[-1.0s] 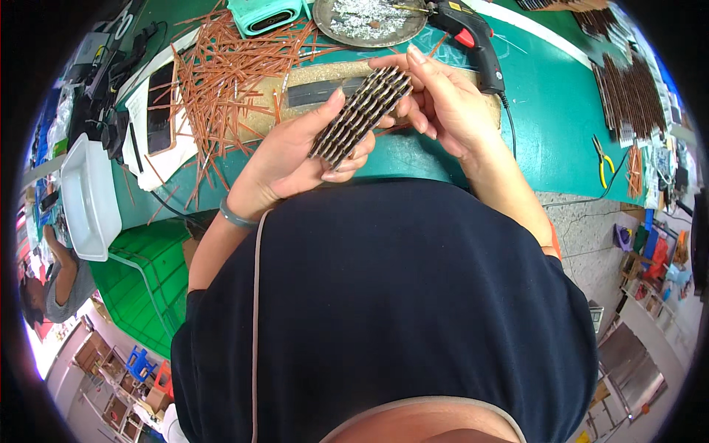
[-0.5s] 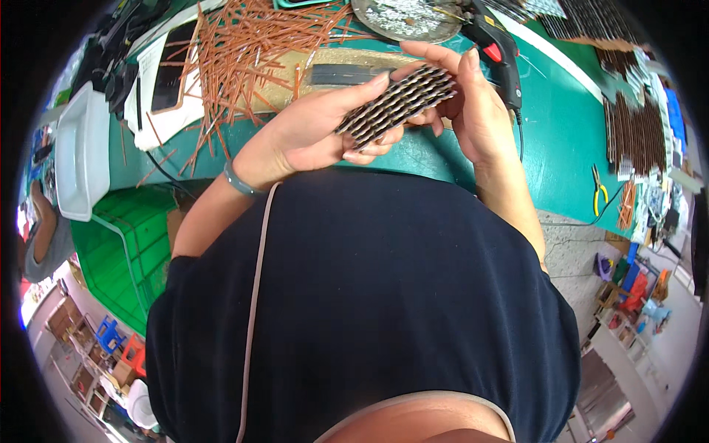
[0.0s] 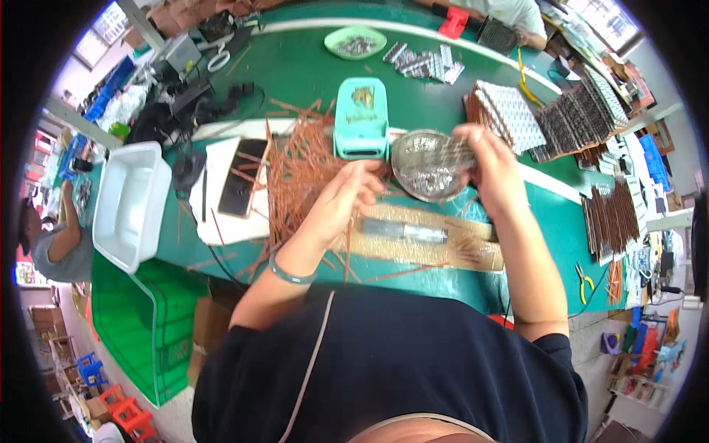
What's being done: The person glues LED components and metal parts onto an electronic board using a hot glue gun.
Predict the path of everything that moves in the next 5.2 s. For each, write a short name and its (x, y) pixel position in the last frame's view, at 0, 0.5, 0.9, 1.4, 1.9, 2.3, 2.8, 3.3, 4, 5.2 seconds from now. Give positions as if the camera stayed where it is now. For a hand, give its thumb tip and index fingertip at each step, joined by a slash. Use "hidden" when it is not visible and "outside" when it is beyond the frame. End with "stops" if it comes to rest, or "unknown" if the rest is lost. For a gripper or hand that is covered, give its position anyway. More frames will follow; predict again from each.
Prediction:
stack of narrow circuit board strips: (440, 157) (447, 63) (447, 63) (447, 63) hidden hidden hidden hidden hidden hidden
white patterned circuit board panel: (508, 114) (508, 114) (500, 110) (507, 103) (477, 145) (419, 212) (416, 217) (428, 177) (428, 207) (414, 187)
left hand: (366, 171)/(390, 182) (370, 203)/(374, 188) (374, 202)/(375, 191) (370, 193)/(369, 186) (378, 188)/(372, 148) (380, 220)/(383, 208) (377, 223)/(372, 218) (366, 208)/(367, 195) (394, 218)/(403, 172) (381, 236)/(381, 212)
right hand: (469, 133)/(453, 136) (447, 65)/(479, 52) (505, 128)/(521, 120) (509, 122)/(535, 94) (517, 164)/(512, 140) (460, 228)/(460, 203) (453, 231)/(457, 220) (461, 209)/(456, 194) (453, 225)/(452, 202) (449, 216)/(441, 196)

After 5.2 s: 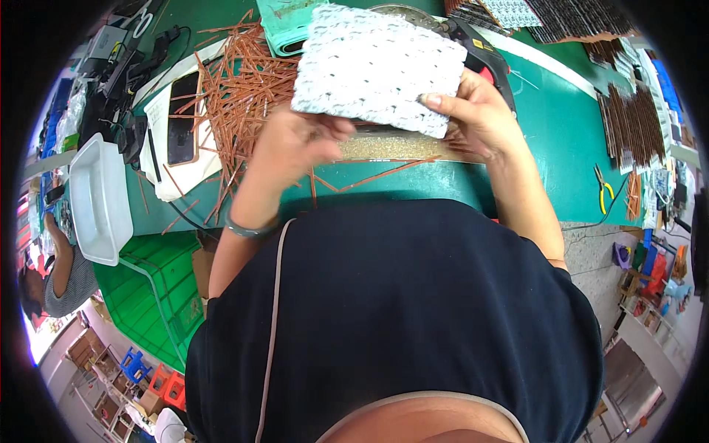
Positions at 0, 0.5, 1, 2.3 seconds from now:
white patterned circuit board panel: (377, 70) (379, 102) (389, 103) (392, 98)
left hand: (340, 136)/(337, 108) (293, 121)/(303, 92) (297, 117)/(315, 88) (289, 99)/(314, 74)
right hand: (427, 98)/(414, 75) (440, 129)/(425, 95) (477, 87)/(454, 74) (483, 73)/(447, 62)

